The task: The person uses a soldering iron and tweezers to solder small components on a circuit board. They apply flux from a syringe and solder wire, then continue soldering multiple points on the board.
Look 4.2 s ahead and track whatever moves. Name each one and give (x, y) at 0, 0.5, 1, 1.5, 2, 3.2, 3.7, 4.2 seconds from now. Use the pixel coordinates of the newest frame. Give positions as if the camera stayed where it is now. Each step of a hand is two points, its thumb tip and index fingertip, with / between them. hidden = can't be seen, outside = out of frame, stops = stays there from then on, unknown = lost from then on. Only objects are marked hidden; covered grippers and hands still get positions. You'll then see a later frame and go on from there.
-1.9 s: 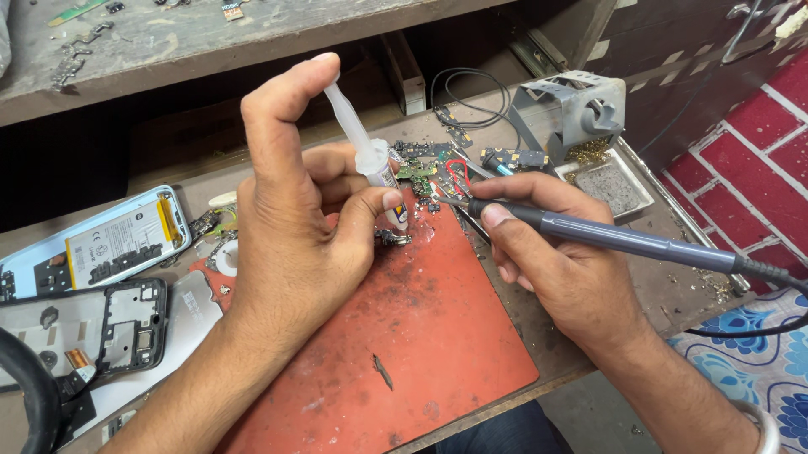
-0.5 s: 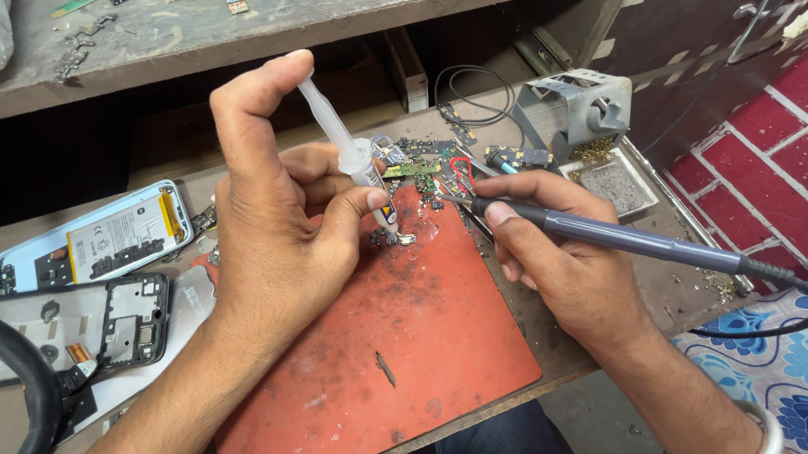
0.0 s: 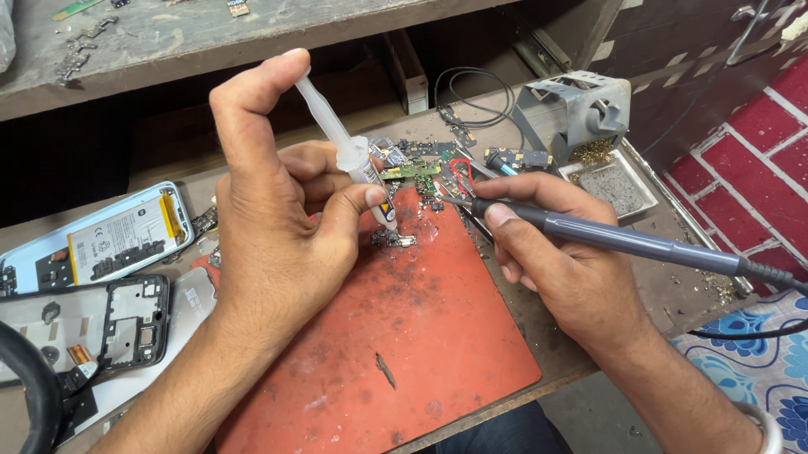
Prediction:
flux syringe: (352, 155) (352, 156) (377, 127) (535, 188) (520, 221) stops
blue-grey soldering iron: (607, 237) (607, 237) (683, 242) (736, 271) (710, 247) (806, 185) (747, 178) (726, 187)
left hand: (355, 185)/(288, 66) (352, 184)/(284, 61) (370, 159)/(312, 51) (492, 176)/(523, 171) (443, 191)/(484, 165) (496, 165)/(513, 117) (560, 107)/(551, 95) (561, 110)/(553, 95)
right hand: (497, 214)/(478, 199) (496, 213)/(477, 199) (610, 177)/(588, 151) (717, 207)/(725, 157) (655, 174)/(637, 158) (710, 145)/(697, 159) (628, 155)/(626, 154) (630, 140)/(626, 152)

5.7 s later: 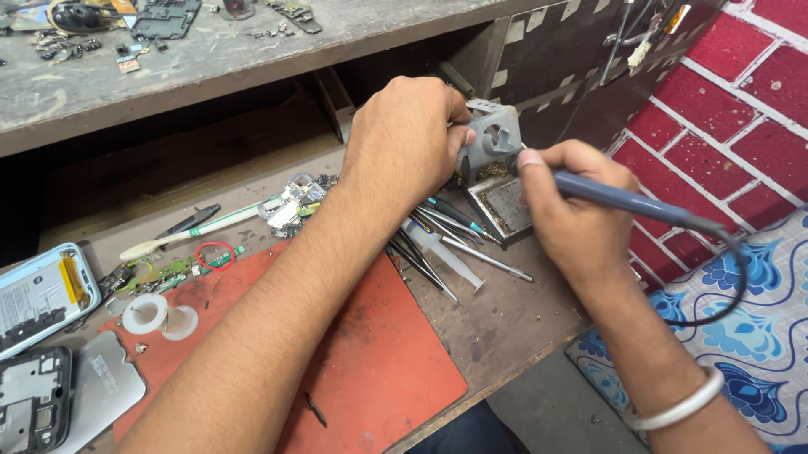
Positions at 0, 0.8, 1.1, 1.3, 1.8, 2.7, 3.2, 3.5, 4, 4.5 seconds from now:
blue-grey soldering iron: (603, 194) (600, 198) (597, 201) (592, 199) (617, 193) (580, 201) (524, 219) (529, 219) (507, 243) (520, 241)
white solder wire spool: (160, 318) (160, 318) (160, 318) (160, 318) (160, 318) (160, 318) (171, 288) (264, 238) (362, 230) (350, 233)
left hand: (471, 134)/(463, 123) (470, 133)/(464, 119) (470, 132)/(465, 121) (471, 134)/(464, 122) (471, 135)/(465, 122) (190, 278)/(178, 207) (210, 303)/(203, 258) (300, 249)/(287, 194) (383, 257)/(361, 196) (354, 254)/(361, 201)
right hand: (527, 155)/(526, 174) (522, 162)/(521, 182) (522, 164)/(522, 183) (524, 159)/(525, 175) (536, 157)/(531, 177) (535, 185)/(511, 192) (472, 217)/(447, 217) (477, 211)/(448, 208) (400, 241)/(408, 183) (416, 217)/(423, 172)

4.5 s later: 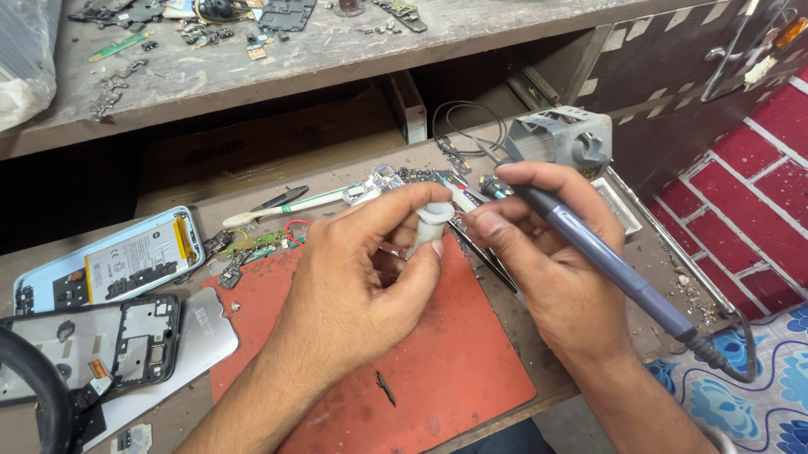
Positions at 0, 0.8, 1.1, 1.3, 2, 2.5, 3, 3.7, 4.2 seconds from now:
blue-grey soldering iron: (600, 255) (632, 245) (629, 245) (630, 245) (631, 246) (634, 246) (629, 259) (639, 258) (657, 263)
white solder wire spool: (431, 226) (420, 220) (424, 225) (425, 227) (424, 229) (361, 188) (320, 205) stops
left hand: (427, 248)/(439, 197) (421, 248)/(422, 182) (423, 253)/(425, 185) (424, 255)/(427, 187) (422, 254)/(428, 186) (363, 209)/(359, 143) (328, 215)/(314, 183) (355, 208)/(360, 156) (469, 256)/(489, 250)
right hand: (490, 219)/(502, 176) (564, 219)/(552, 207) (564, 219)/(548, 210) (563, 218)/(547, 209) (563, 219)/(547, 211) (567, 220)/(551, 208) (555, 238)/(543, 216) (603, 226)/(573, 204) (621, 216)/(588, 195)

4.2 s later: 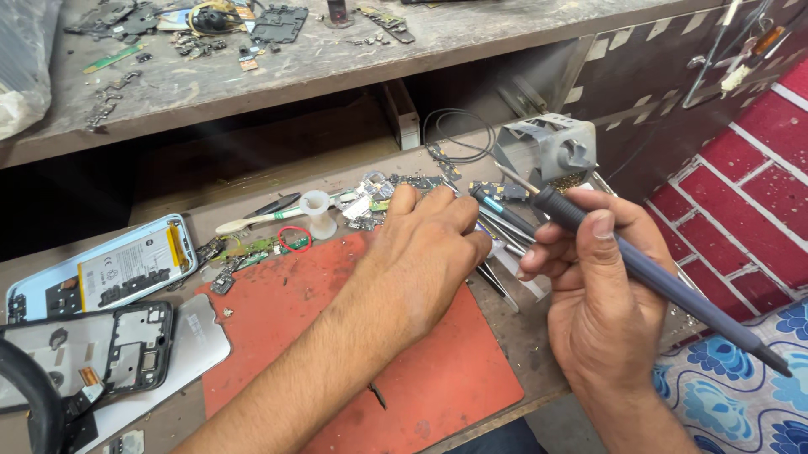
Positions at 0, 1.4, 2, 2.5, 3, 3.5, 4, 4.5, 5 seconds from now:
blue-grey soldering iron: (641, 266) (568, 294) (559, 297) (556, 297) (552, 294) (554, 294) (554, 299) (554, 301) (552, 307)
black tweezers: (486, 271) (354, 229) stops
left hand: (460, 261)/(479, 255) (372, 250)/(372, 243) stops
right hand: (605, 220)/(574, 200) (461, 279)/(456, 259) (456, 287)/(454, 270) (454, 287)/(452, 271) (451, 286)/(451, 270) (451, 285)/(451, 271) (452, 289)/(451, 271) stops

